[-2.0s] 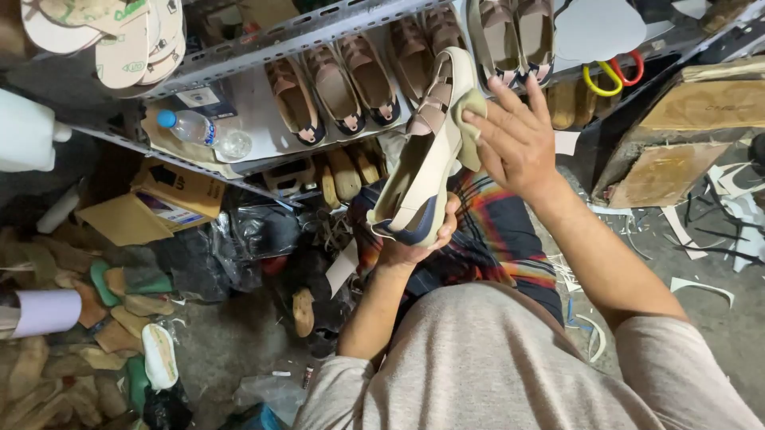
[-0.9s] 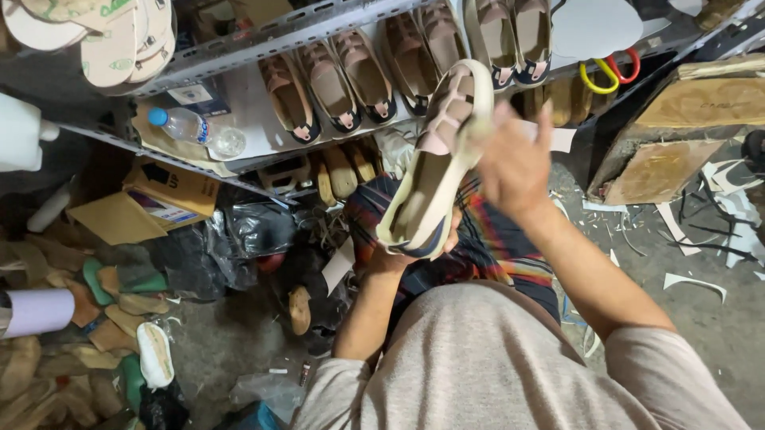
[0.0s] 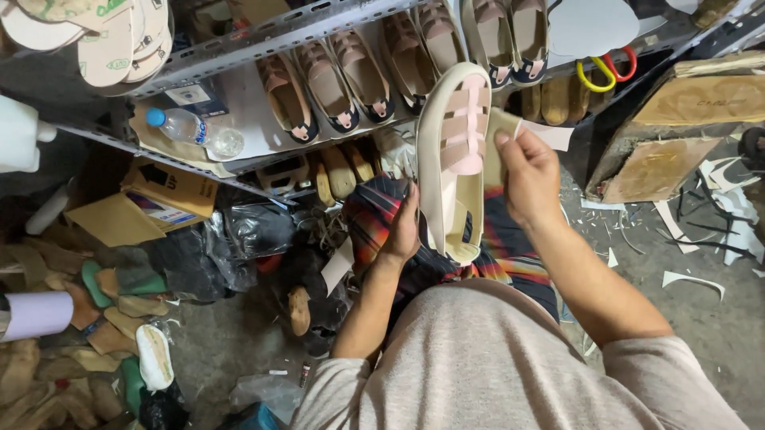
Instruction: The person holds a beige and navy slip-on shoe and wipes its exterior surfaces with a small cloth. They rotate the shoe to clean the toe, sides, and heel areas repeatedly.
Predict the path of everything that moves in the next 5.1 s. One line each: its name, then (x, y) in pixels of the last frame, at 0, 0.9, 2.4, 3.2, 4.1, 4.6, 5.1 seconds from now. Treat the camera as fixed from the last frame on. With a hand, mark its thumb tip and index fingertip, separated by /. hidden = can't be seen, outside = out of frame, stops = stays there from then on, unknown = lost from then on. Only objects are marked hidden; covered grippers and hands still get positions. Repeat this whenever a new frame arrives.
beige and navy slip-on shoe: (453, 162) (450, 176) (459, 164) (453, 182) stops
small beige cloth: (498, 141) (469, 107) (436, 178) (437, 153) (477, 94) (477, 88) (485, 83)
left hand: (408, 189)/(424, 176) (422, 200)/(433, 170) (432, 193)/(444, 173) (419, 200)/(432, 173) (430, 198)/(437, 180) (428, 201)/(435, 178) (422, 200)/(431, 180)
right hand: (501, 134)/(495, 131) (494, 124)/(476, 125) (453, 199)/(445, 196) (454, 172)/(449, 168) (490, 125)/(468, 109) (497, 117)/(473, 98) (497, 111)/(477, 94)

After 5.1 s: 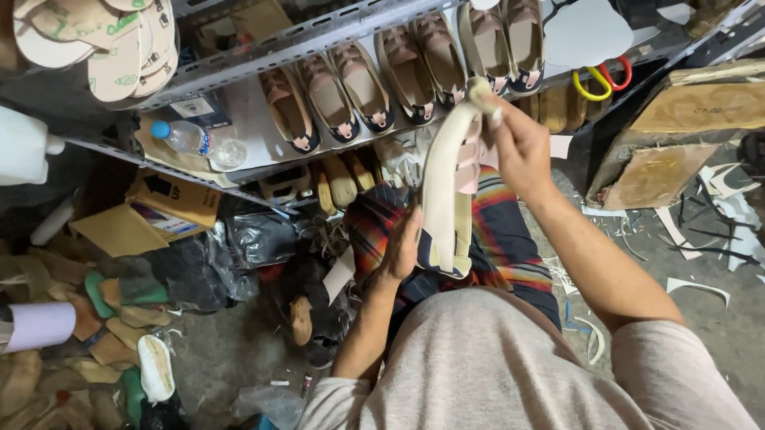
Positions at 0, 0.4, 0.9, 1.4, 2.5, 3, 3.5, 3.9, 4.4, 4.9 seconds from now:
small beige cloth: (482, 93) (473, 83) (486, 91) (472, 99) (471, 105) (471, 111) (471, 108) (463, 120) (466, 122) (477, 122)
left hand: (421, 209)/(430, 189) (405, 200)/(432, 180) (420, 238)/(405, 193) (423, 234)/(418, 193) (404, 204)/(432, 189) (404, 205)/(419, 188) (404, 206)/(420, 186) (400, 209)/(414, 188) (401, 209)/(418, 189) (407, 259)/(405, 199)
right hand: (494, 120)/(475, 104) (483, 106)/(473, 83) (498, 106)/(489, 92) (481, 119)/(473, 105) (484, 120)/(473, 107) (482, 128)/(472, 118) (473, 122)/(465, 116) (472, 140)/(457, 140) (471, 136)/(460, 134) (498, 134)/(477, 129)

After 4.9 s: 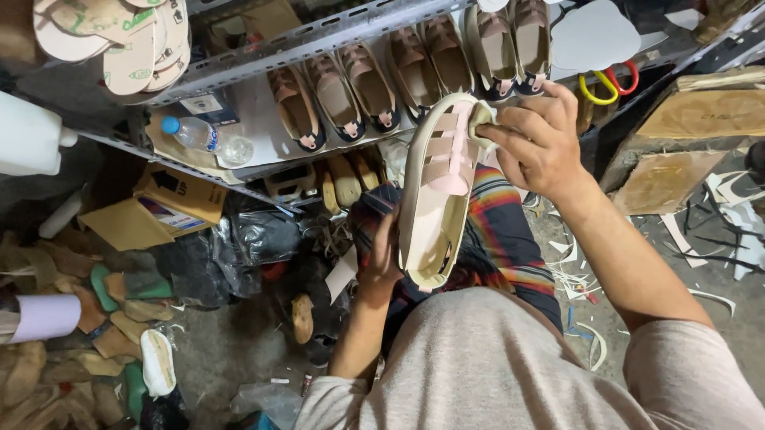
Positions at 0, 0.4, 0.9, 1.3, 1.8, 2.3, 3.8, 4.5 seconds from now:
beige and navy slip-on shoe: (440, 189) (439, 189) (435, 187) (423, 181) (428, 180) (439, 185) stops
small beige cloth: (482, 122) (475, 121) (479, 105) (461, 130) (460, 140) (478, 133) (440, 169) (489, 112)
left hand: (410, 255)/(409, 196) (410, 262)/(391, 208) (409, 238)/(407, 194) (398, 198)/(439, 206) (396, 190)/(417, 193) (404, 193)/(422, 191) (415, 197)/(429, 174) (403, 204)/(419, 181)
right hand: (502, 135)/(481, 129) (495, 131)/(478, 128) (489, 120)/(481, 112) (475, 149)/(458, 142) (473, 158)/(460, 148) (491, 150)/(477, 143) (451, 186)/(438, 183) (506, 127)/(487, 114)

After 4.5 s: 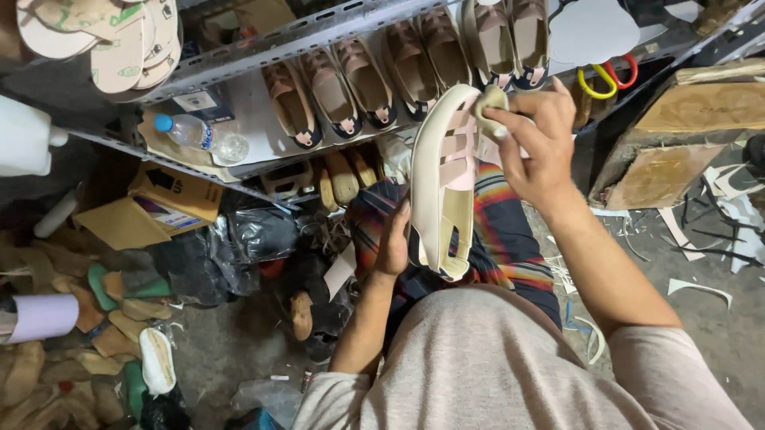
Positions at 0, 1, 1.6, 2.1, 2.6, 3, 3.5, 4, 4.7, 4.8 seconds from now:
beige and navy slip-on shoe: (443, 182) (437, 179) (433, 180) (428, 181) (426, 187) (418, 184) (416, 172) (415, 166) (413, 163) (409, 161)
small beige cloth: (491, 111) (433, 156) (475, 131) (461, 138) (453, 130) (452, 135) (451, 140) (425, 193) (440, 148) (425, 181)
left hand: (404, 204)/(420, 180) (402, 192)/(424, 174) (394, 203)/(393, 189) (382, 194)/(401, 188) (393, 236)/(399, 191) (387, 211)/(422, 196) (382, 210)/(430, 188) (365, 215)/(428, 185) (361, 217)/(423, 196) (359, 198)/(419, 187)
right hand: (508, 126)/(489, 113) (447, 173)/(432, 166) (494, 142)/(482, 135) (476, 157)/(460, 147) (475, 141)/(455, 137) (467, 152)/(450, 139) (465, 155)/(450, 141) (440, 199)/(421, 195) (459, 161)/(437, 145) (442, 197)/(422, 184)

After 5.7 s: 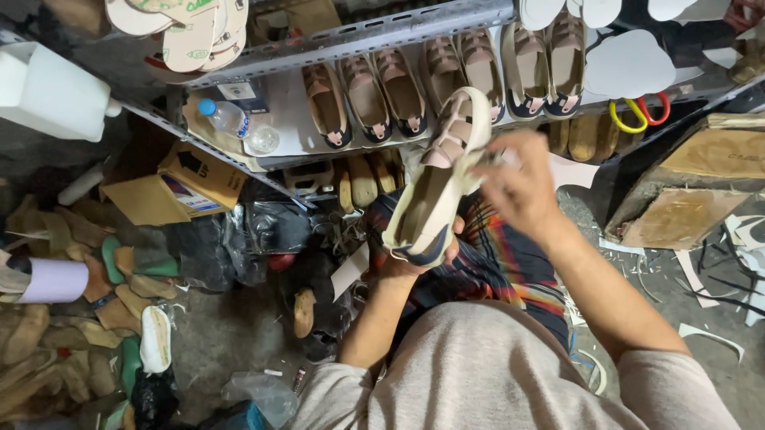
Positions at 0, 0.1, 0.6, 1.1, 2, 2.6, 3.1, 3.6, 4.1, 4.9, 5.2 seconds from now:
beige and navy slip-on shoe: (439, 177) (442, 176) (446, 175) (441, 171) (445, 163) (447, 157) (446, 145) (443, 138) (446, 142) (407, 158) (407, 164)
small beige cloth: (473, 167) (476, 156) (491, 149) (468, 165) (457, 177) (452, 199) (455, 198) (442, 212) (453, 190) (471, 177) (476, 166)
left hand: (377, 220)/(436, 200) (381, 222)/(440, 200) (382, 228)/(439, 199) (389, 219)/(451, 193) (396, 193)/(444, 185) (412, 181)/(450, 177) (422, 164)/(452, 163) (412, 155)/(444, 149) (402, 149)/(433, 141) (456, 172)/(442, 154) (457, 175)/(436, 153)
right hand: (479, 177)/(472, 168) (482, 160)/(480, 153) (483, 167)/(487, 147) (467, 183)/(468, 164) (479, 181)/(465, 173) (466, 205)/(454, 199) (469, 206)/(460, 197) (456, 220)/(449, 211) (469, 198)/(463, 185) (480, 189)/(475, 180) (489, 181)/(480, 170)

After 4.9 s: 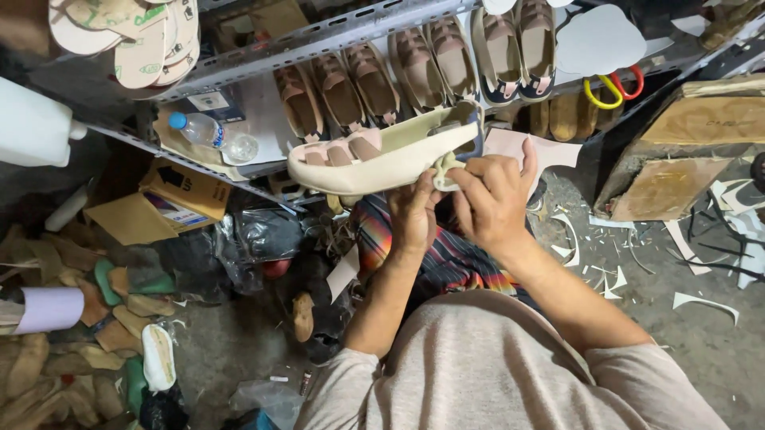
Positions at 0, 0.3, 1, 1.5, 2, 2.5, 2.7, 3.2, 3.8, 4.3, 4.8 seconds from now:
beige and navy slip-on shoe: (382, 158) (384, 163) (379, 169) (380, 168) (384, 158) (384, 158) (394, 156) (404, 144) (393, 127) (407, 122) (442, 134)
small beige cloth: (446, 172) (450, 160) (429, 168) (465, 147) (453, 163) (472, 162) (465, 152) (453, 158) (434, 192) (429, 194) (425, 154)
left hand: (432, 167)/(417, 150) (434, 171)/(412, 150) (426, 173)/(408, 154) (417, 170)/(407, 150) (391, 171)/(397, 153) (391, 170)/(397, 158) (396, 166)/(409, 150) (389, 160)/(432, 153) (396, 171)/(390, 160) (407, 167)/(396, 141) (423, 179)/(434, 154)
right hand: (456, 184)/(451, 175) (465, 174)/(454, 164) (444, 182)/(441, 174) (476, 164)/(468, 154) (469, 174)/(459, 168) (485, 177)/(478, 168) (477, 166)/(472, 157) (467, 173)/(463, 161) (455, 204)/(448, 196) (447, 207)/(442, 197) (446, 156)/(442, 150)

